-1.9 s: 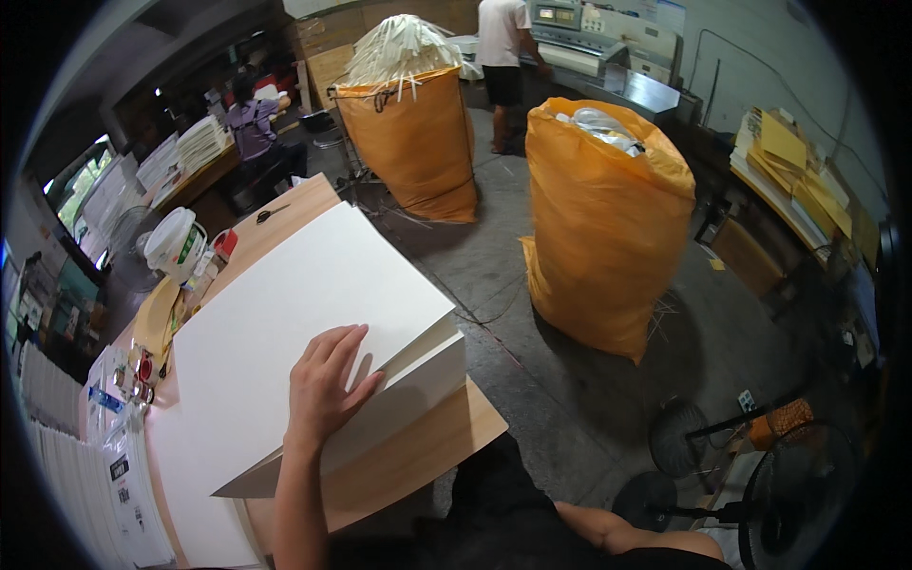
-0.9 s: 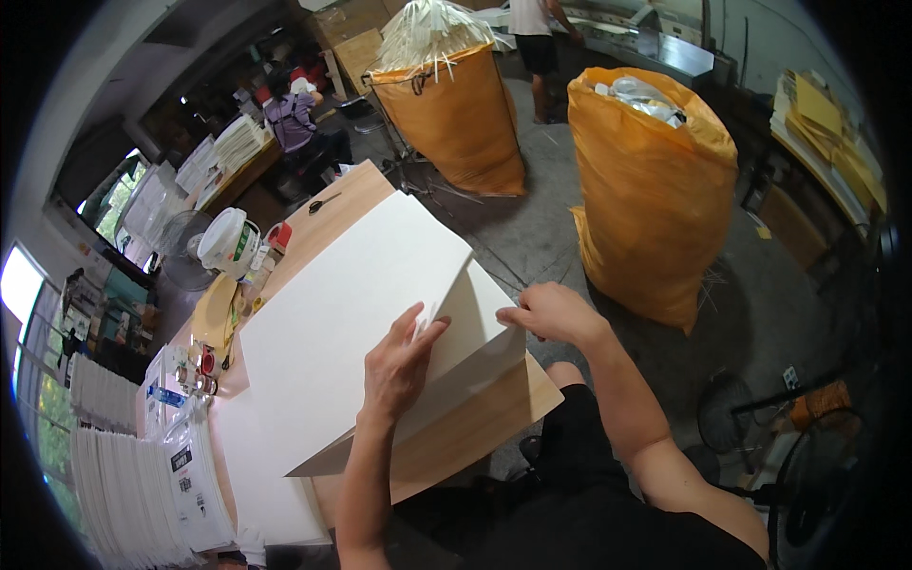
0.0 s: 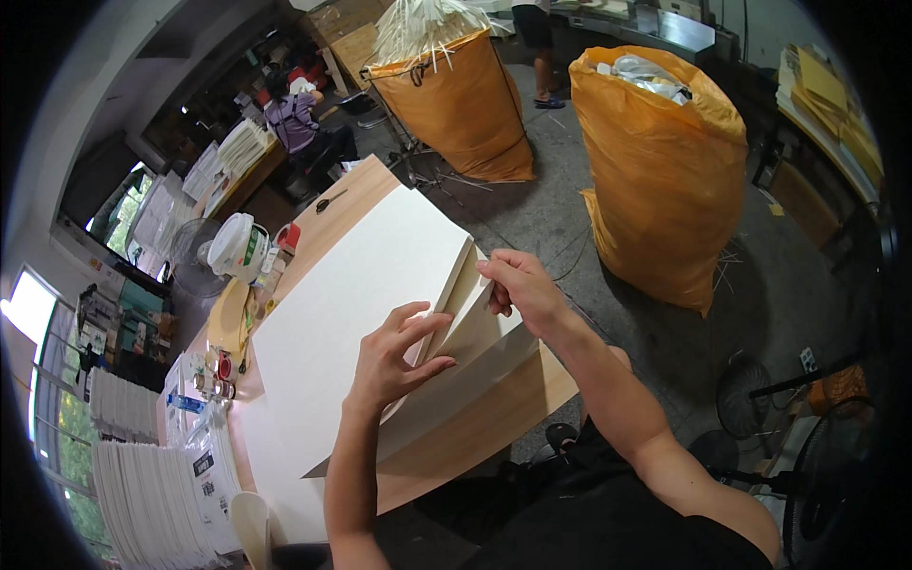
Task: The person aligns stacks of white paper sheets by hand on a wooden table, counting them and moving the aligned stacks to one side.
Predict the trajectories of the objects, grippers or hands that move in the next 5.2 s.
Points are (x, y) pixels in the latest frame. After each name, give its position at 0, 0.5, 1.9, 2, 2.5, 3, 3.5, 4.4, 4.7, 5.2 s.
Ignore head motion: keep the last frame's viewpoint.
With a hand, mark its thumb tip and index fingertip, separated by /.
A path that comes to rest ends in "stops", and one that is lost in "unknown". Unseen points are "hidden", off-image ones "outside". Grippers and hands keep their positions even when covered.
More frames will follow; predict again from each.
left hand: (455, 364)/(445, 318) (433, 339)/(444, 309) (440, 341)/(451, 313) (440, 341)/(451, 314) (451, 353)/(450, 316) (458, 344)/(450, 296) (442, 329)/(464, 299) (453, 353)/(458, 312) (435, 337)/(464, 307) (456, 346)/(458, 314)
right hand: (480, 260)/(491, 283) (470, 275)/(494, 293) (474, 267)/(491, 291) (476, 265)/(492, 289) (499, 283)/(511, 290) (474, 365)/(470, 336) (494, 293)/(517, 297) (491, 265)/(499, 291) stops

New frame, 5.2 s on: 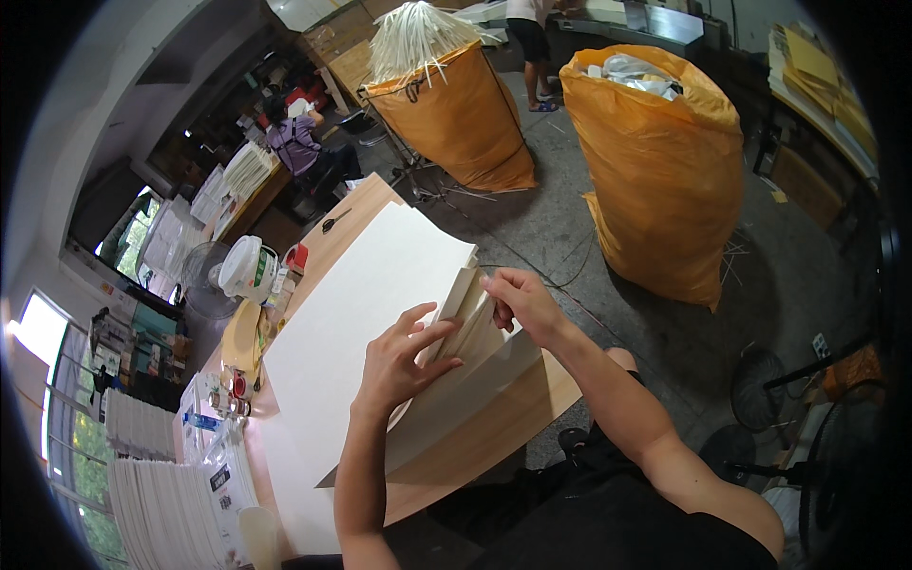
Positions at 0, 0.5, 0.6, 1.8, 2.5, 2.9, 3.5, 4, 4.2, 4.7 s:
left hand: (456, 356)/(455, 325) (458, 361)/(458, 325) (452, 356)/(458, 324) (467, 356)/(457, 305) (447, 335)/(468, 315) (466, 360)/(460, 320) (449, 356)/(463, 316) (458, 358)/(460, 321) stops
right hand: (482, 283)/(500, 302) (485, 280)/(500, 300) (486, 282)/(501, 302) (488, 369)/(474, 342) (480, 294)/(503, 305) (484, 286)/(496, 304) stops

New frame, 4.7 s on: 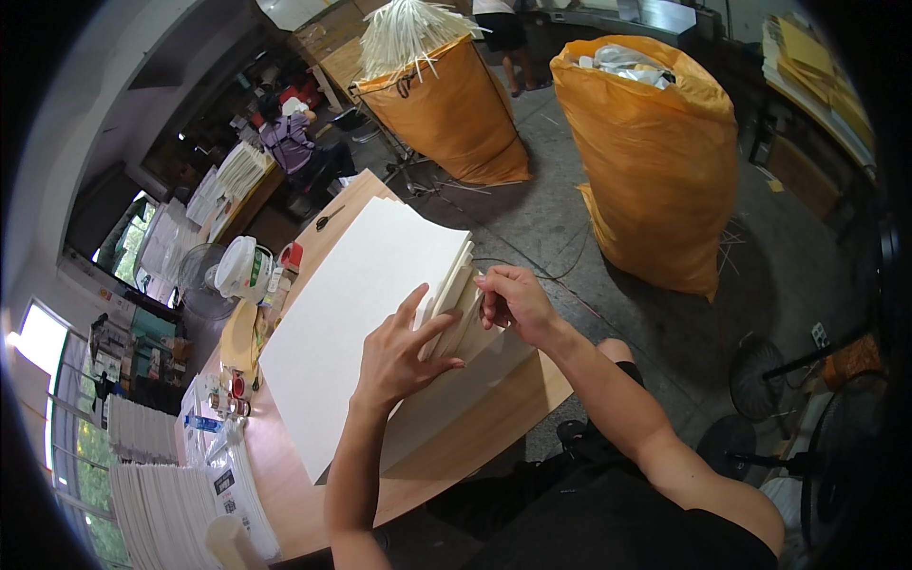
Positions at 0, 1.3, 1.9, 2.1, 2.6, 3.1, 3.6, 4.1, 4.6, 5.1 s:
fanned batch of white paper sheets: (361, 316) (361, 321) (362, 330) (355, 337) (372, 369) (283, 453) (304, 539) (295, 488) (279, 469) (279, 469)
left hand: (448, 351)/(454, 317) (452, 358)/(456, 318) (347, 437)/(325, 406) (321, 468)/(309, 457) (354, 504)/(354, 490) (359, 519)/(347, 499) outside (347, 537)/(348, 530) (323, 479)/(313, 471) (424, 356)/(423, 346)
right hand: (478, 276)/(492, 296) (500, 304)/(514, 307) (456, 386)/(471, 355) (466, 385)/(480, 354) (474, 388)/(470, 344) (399, 403)/(393, 378) (355, 520)/(351, 505) (434, 496)/(439, 495) (558, 316)/(564, 325) (486, 304)/(522, 305)

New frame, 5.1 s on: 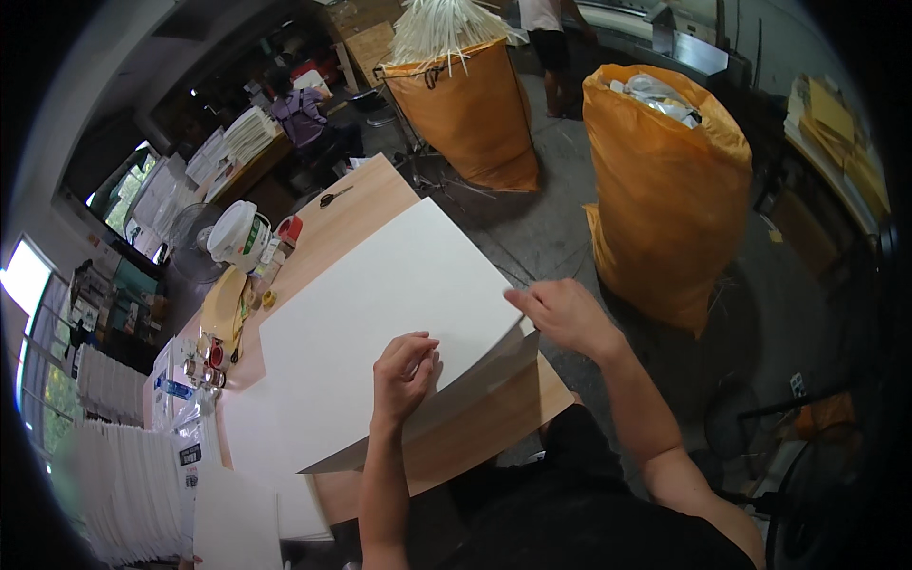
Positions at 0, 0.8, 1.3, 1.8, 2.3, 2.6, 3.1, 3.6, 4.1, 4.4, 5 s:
fanned batch of white paper sheets: (385, 322) (370, 326) (368, 327) (369, 327) (369, 327) (368, 327) (376, 317) (365, 318) stops
left hand: (431, 353)/(432, 342) (438, 357)/(432, 330) (452, 371)/(440, 340) (456, 372)/(447, 335) (453, 368)/(450, 337) (450, 368)/(443, 334) (456, 362)/(449, 326) (438, 346)/(435, 310) (466, 368)/(458, 328) (461, 370)/(457, 326) (461, 362)/(460, 331)
right hand: (505, 310)/(537, 316) (470, 284)/(497, 301) (477, 275)/(490, 296) (479, 272)/(493, 296) (477, 273)/(494, 295) (504, 305)/(519, 310) (480, 373)/(476, 352) (501, 301)/(525, 309) (493, 281)/(503, 301) stops

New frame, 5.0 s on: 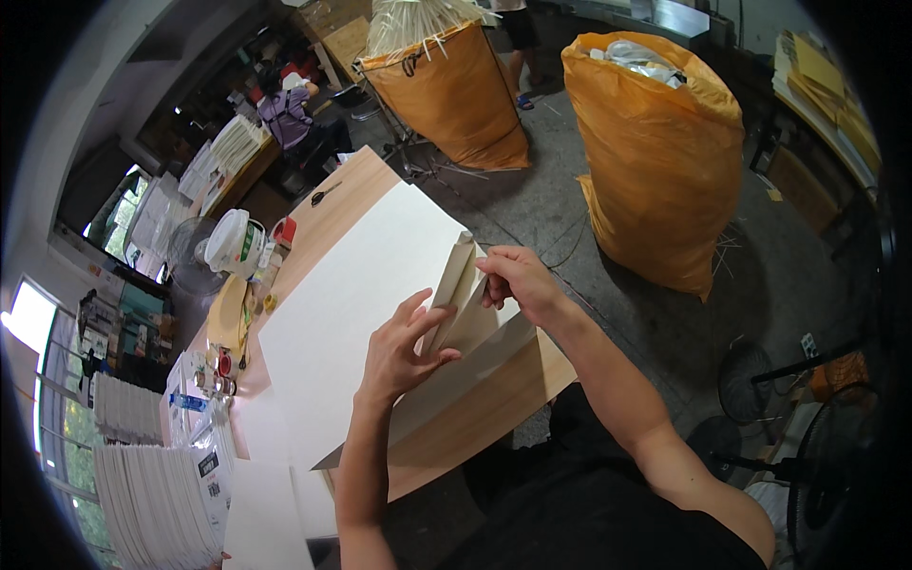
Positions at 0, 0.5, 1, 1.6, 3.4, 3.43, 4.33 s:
right hand: (478, 257)/(493, 279) (476, 258)/(491, 280) (480, 264)/(494, 285) (512, 286)/(528, 295) (492, 261)/(503, 285) stops

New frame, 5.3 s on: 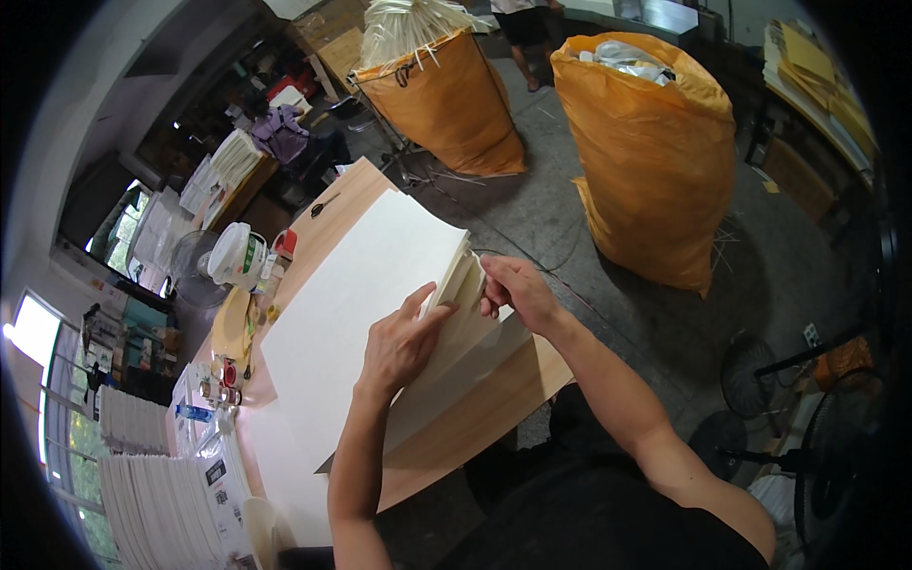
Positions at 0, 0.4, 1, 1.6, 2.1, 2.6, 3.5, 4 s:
left hand: (435, 323)/(453, 306) (453, 345)/(455, 310) (456, 343)/(456, 310) (457, 340)/(451, 292) (450, 326)/(448, 278) (448, 326)/(454, 302) (442, 326)/(459, 295) (457, 344)/(455, 305)
right hand: (488, 257)/(498, 288) (483, 265)/(495, 282) (500, 259)/(508, 280) (477, 350)/(462, 332) (498, 297)/(521, 298) (477, 270)/(488, 289) (483, 278)/(494, 296) (483, 266)/(491, 290)

